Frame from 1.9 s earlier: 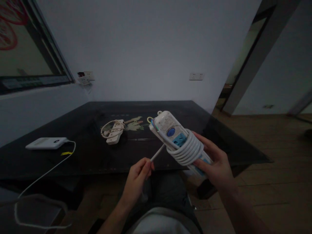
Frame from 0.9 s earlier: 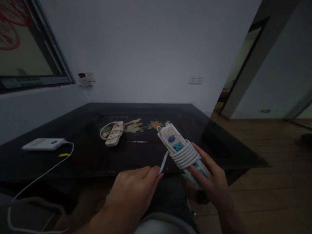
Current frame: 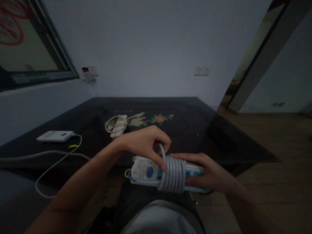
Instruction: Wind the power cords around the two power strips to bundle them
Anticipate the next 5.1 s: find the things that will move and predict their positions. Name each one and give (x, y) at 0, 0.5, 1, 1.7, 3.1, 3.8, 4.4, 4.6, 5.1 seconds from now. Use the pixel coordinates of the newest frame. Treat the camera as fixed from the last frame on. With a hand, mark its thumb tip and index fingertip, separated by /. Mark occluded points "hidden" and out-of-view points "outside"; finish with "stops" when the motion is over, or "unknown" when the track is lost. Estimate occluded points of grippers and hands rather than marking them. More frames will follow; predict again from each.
white power strip with blue sockets: (169, 174) (164, 174) (185, 150) (178, 151) (171, 153) (163, 164) (161, 158) stops
left hand: (168, 169)/(162, 160) (166, 139)/(157, 151) (165, 145)/(163, 153) (155, 160)/(158, 167) (162, 176)/(162, 159) (159, 157)/(157, 152) (154, 153)/(155, 143) (154, 153)/(156, 143) (155, 155)/(157, 144)
right hand: (182, 181)/(171, 156) (178, 183)/(169, 155) (195, 166)/(188, 139) (184, 162)/(184, 142) (177, 162)/(177, 147) (172, 173)/(166, 159) (170, 169)/(165, 156) stops

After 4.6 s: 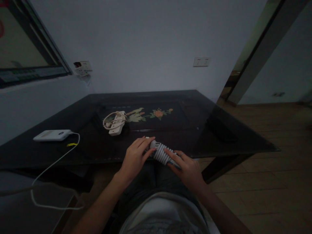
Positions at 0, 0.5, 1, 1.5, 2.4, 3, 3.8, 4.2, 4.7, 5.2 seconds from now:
white power strip with blue sockets: (161, 153) (161, 154) (160, 155) (159, 154) (161, 151) (162, 148) (159, 148) (163, 158) (154, 138) (155, 143)
left hand: (154, 148)/(155, 138) (154, 150)/(157, 139) (152, 149)/(156, 138) (150, 146)/(156, 136) (151, 147)/(155, 134) (151, 145)/(151, 131) (148, 146)/(153, 134) (147, 172)/(165, 144) (155, 161)/(146, 129) (144, 149)/(150, 139)
right hand: (171, 162)/(166, 150) (170, 162)/(164, 151) (168, 164)/(162, 151) (168, 165)/(163, 150) (167, 159)/(163, 149) (167, 156)/(162, 147) (168, 153)/(160, 143) (173, 155)/(159, 147) (157, 168)/(154, 154) (160, 170)/(152, 167)

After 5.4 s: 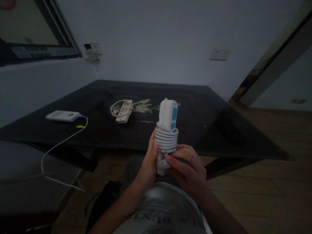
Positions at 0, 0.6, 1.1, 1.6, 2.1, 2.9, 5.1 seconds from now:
white power strip with blue sockets: (167, 136) (167, 137) (166, 136) (167, 135) (167, 134) (167, 136) (173, 143)
left hand: (156, 140)/(158, 129) (161, 147)/(157, 127) (163, 150)/(156, 128) (161, 145)/(156, 127) (162, 143)/(157, 129) (157, 143)/(158, 129) (166, 142)/(166, 136)
right hand: (168, 165)/(165, 158) (173, 162)/(172, 161) (175, 163)/(174, 162) (177, 160)/(171, 155) (172, 155)/(170, 148) (169, 160)/(171, 151) (170, 154)/(164, 143)

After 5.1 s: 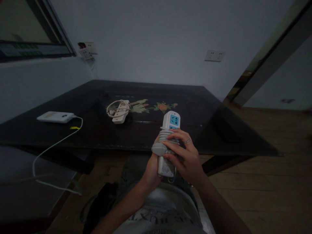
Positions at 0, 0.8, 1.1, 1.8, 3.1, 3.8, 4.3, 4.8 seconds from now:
white power strip with blue sockets: (169, 142) (170, 142) (171, 142) (169, 142) (164, 154) (159, 137) (160, 142) (166, 141)
left hand: (162, 142)/(162, 136) (161, 159)/(165, 138) (163, 161)/(163, 133) (164, 175)/(158, 133) (146, 139)/(167, 144) (154, 141)/(152, 130) (151, 139)/(153, 135) (164, 140)/(158, 132)
right hand: (166, 153)/(160, 143) (163, 158)/(164, 139) (162, 163)/(165, 142) (165, 169)/(172, 143) (179, 148)/(164, 135) (164, 153)/(171, 133) (163, 158)/(171, 138) (166, 158)/(177, 138)

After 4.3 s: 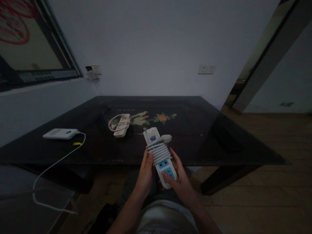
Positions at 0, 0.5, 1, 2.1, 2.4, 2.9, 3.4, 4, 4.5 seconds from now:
white power strip with blue sockets: (160, 155) (167, 153) (175, 149) (193, 120) (193, 120) (195, 122) stops
left hand: (151, 152)/(153, 147) (164, 152)/(158, 145) (179, 155)/(170, 141) (168, 149)/(170, 145) stops
right hand: (164, 172)/(171, 150) (167, 172)/(177, 149) (175, 167)/(184, 148) (191, 127)/(198, 119) (191, 128)/(198, 120) (193, 127)/(199, 120) stops

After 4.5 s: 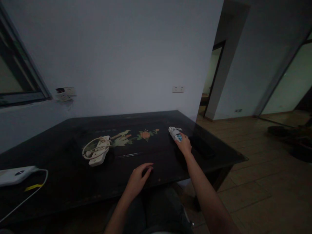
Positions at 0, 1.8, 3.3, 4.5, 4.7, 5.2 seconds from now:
cream power strip with looped cord: (99, 150) (100, 150) (152, 167) (147, 167) stops
left hand: (151, 168)/(154, 165) (103, 157)/(90, 149) (148, 192)/(139, 176) (128, 170)/(130, 164) (132, 167)/(132, 163) (137, 167)/(138, 163)
right hand: (176, 140)/(180, 133) (155, 170)/(151, 168) (154, 173)/(165, 156) (152, 162)/(149, 156) (139, 169)/(140, 166) (141, 170)/(139, 165)

